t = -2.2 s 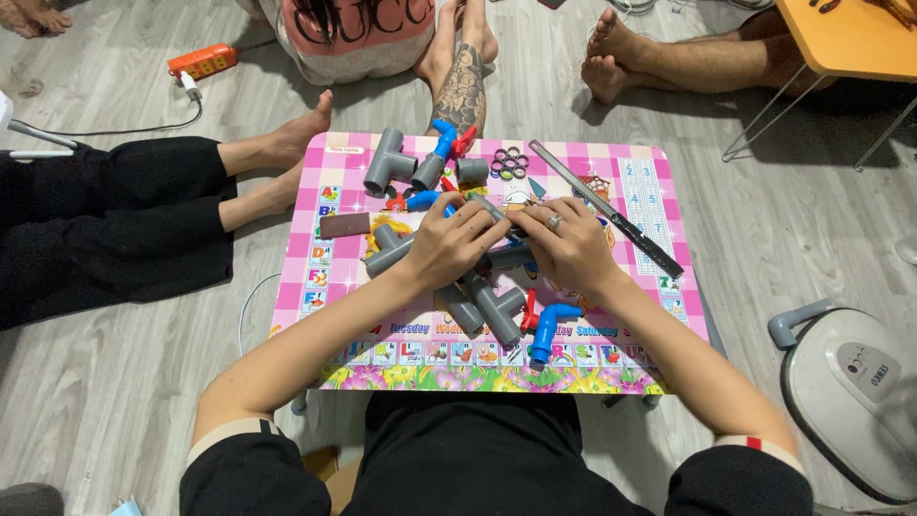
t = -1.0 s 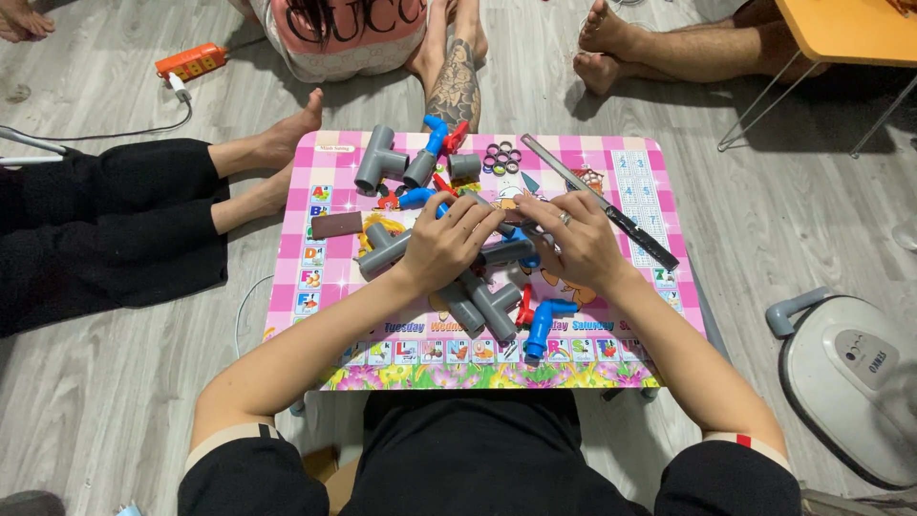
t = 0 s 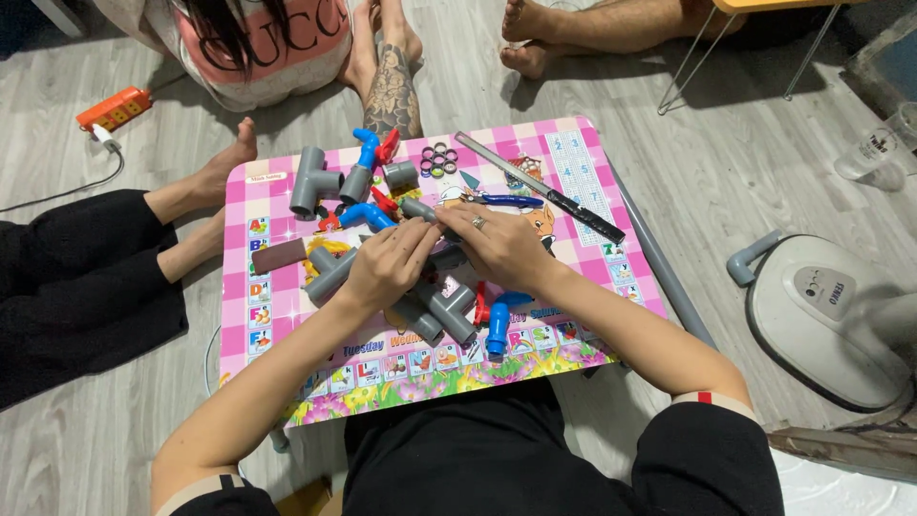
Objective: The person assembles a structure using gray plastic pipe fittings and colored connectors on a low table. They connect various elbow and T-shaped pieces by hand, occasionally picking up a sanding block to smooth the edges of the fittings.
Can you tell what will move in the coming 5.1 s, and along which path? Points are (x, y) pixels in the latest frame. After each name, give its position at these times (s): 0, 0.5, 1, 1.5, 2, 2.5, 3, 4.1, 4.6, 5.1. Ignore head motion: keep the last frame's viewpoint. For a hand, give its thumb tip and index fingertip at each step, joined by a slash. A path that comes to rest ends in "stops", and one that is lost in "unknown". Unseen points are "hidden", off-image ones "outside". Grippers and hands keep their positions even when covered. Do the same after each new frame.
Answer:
left hand: (431, 232)/(437, 230) (437, 239)/(437, 232) (439, 249)/(439, 238) (434, 254)/(439, 240) (436, 259)/(442, 243) (435, 257)/(450, 241) (432, 251)/(446, 235) (428, 253)/(444, 240) (428, 246)/(438, 236) (425, 244)/(436, 232)
right hand: (462, 233)/(435, 210) (459, 232)/(435, 210) (453, 234)/(426, 211) (450, 237)/(427, 218) (448, 240)/(424, 226) (450, 246)/(435, 220) (458, 242)/(441, 221) (456, 240)/(436, 223) (457, 235)/(440, 219) (460, 238)/(439, 214)

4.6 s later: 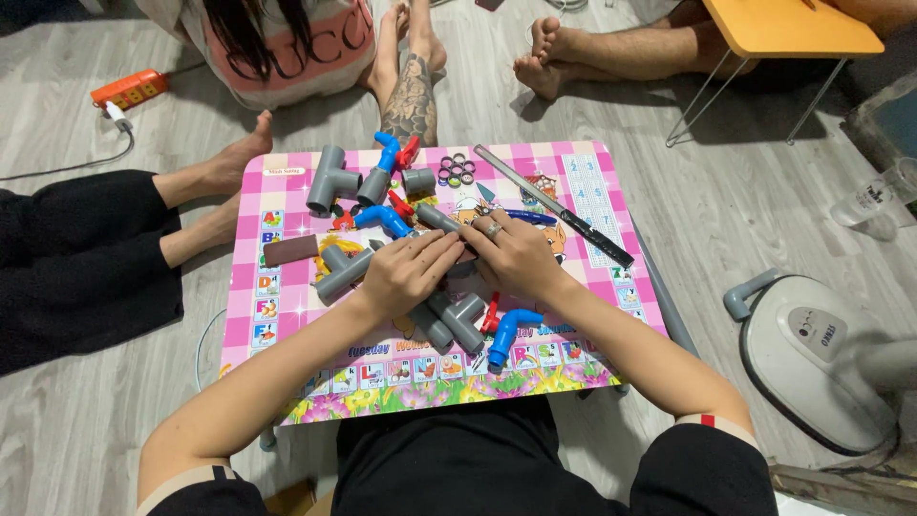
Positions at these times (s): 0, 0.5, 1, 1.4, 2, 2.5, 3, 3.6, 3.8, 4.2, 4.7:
curled brown sandpaper sheet: (466, 252) (466, 247) (467, 249) (474, 242) (483, 234) (482, 233) (478, 230) (477, 231) (475, 232) (467, 233) (468, 237)
left hand: (449, 253)/(459, 244) (446, 251)/(457, 240) (448, 250)/(458, 239) (445, 261)/(461, 246) (451, 254)/(460, 242) (450, 253)/(457, 240) (448, 250)/(455, 239) (447, 249)/(455, 240) (446, 251)/(452, 241) (444, 254)/(451, 243) (435, 244)/(434, 245)
right hand: (475, 245)/(460, 227) (478, 248)/(461, 223) (484, 247)/(465, 227) (494, 270)/(480, 232) (579, 170)/(638, 111) (570, 170)/(631, 110) (537, 284)/(523, 297) (671, 152)/(620, 214) (664, 157)/(614, 218) (401, 359)/(346, 328) (420, 255)/(400, 227)

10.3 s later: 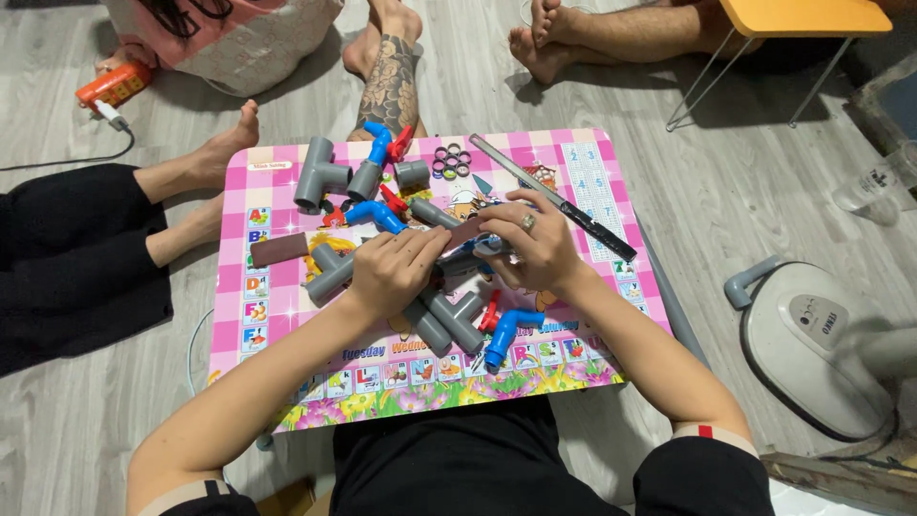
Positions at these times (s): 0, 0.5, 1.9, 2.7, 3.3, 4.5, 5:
curled brown sandpaper sheet: (463, 234) (456, 241) (450, 253) (451, 232) (450, 239) (447, 242) (444, 232)
right hand: (475, 250)/(475, 226) (465, 252)/(461, 231) (465, 252)/(458, 233) (469, 235)/(465, 215) (464, 244)/(459, 227) (464, 247)/(457, 228) (469, 245)/(461, 222)

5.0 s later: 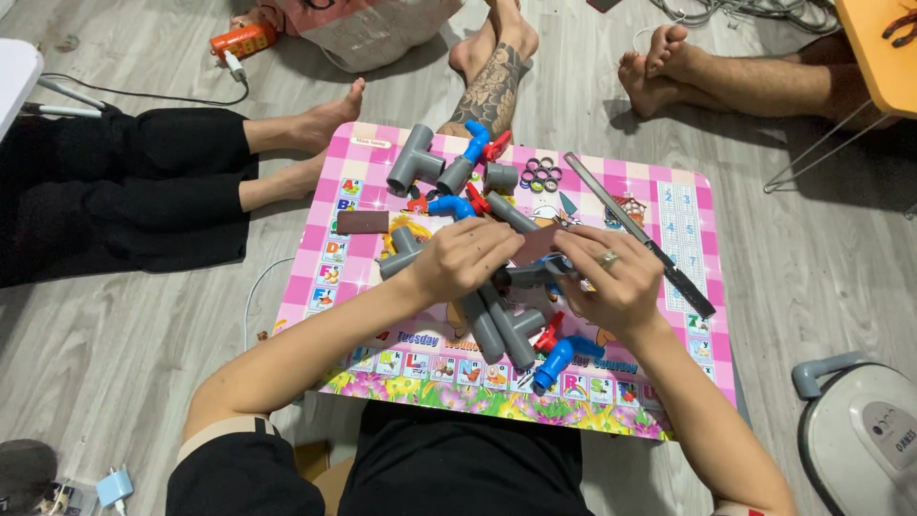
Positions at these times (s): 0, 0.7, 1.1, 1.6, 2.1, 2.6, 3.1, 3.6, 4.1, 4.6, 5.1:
curled brown sandpaper sheet: (534, 245) (538, 252) (541, 252) (537, 264) (534, 262) (536, 261) (536, 257) (539, 259) (530, 235) (534, 227) (530, 241)
left hand: (515, 245)/(517, 241) (523, 249)/(525, 246) (524, 248)/(525, 248) (529, 259)/(532, 256) (521, 254)/(529, 251) (520, 259)/(525, 255) (515, 260)/(520, 253) (512, 262)/(520, 257) (496, 242)/(505, 235) (525, 255)/(519, 214) (529, 266)/(518, 226)
right hand: (556, 264)/(554, 239) (561, 271)/(557, 242) (546, 278)/(544, 252) (545, 272)/(543, 247) (548, 258)/(542, 241) (547, 257)/(540, 241) (556, 252)/(549, 234) (564, 254)/(558, 237) (632, 211)/(629, 198) (569, 246)/(564, 232) (561, 256)/(556, 237)

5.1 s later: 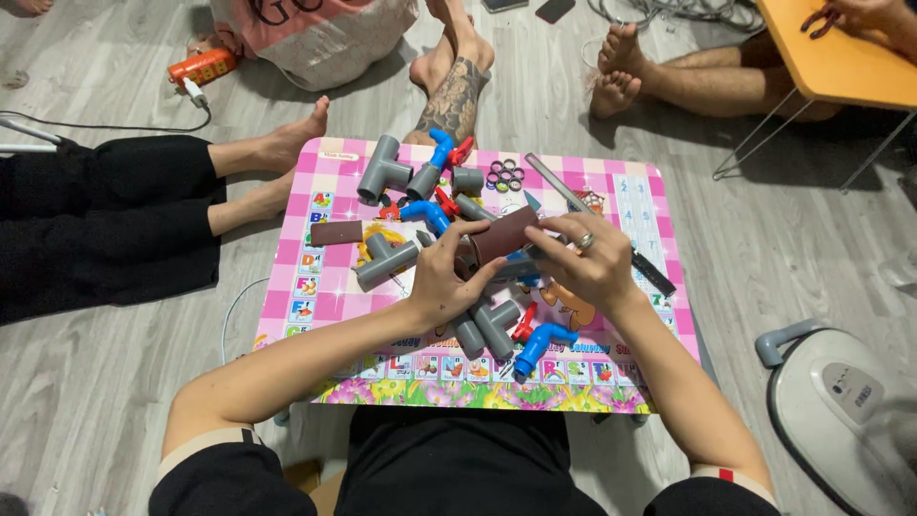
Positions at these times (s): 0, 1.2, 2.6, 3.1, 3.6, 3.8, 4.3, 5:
curled brown sandpaper sheet: (502, 236) (504, 270) (506, 252) (507, 245) (509, 250) (507, 253) (524, 282) (524, 287)
left hand: (502, 260)/(489, 223) (500, 261)/(511, 258) (497, 270)/(508, 266) (497, 277)/(513, 270) (487, 289)/(514, 274) (490, 292)/(518, 279) (513, 295)/(526, 288) (505, 307)/(535, 298)
right hand: (531, 248)/(525, 230) (519, 268)/(515, 244) (515, 269)/(510, 248) (509, 273)/(506, 253) (510, 275)/(503, 255) (504, 281)/(497, 258) (518, 296)/(503, 254) (518, 292)/(499, 252)

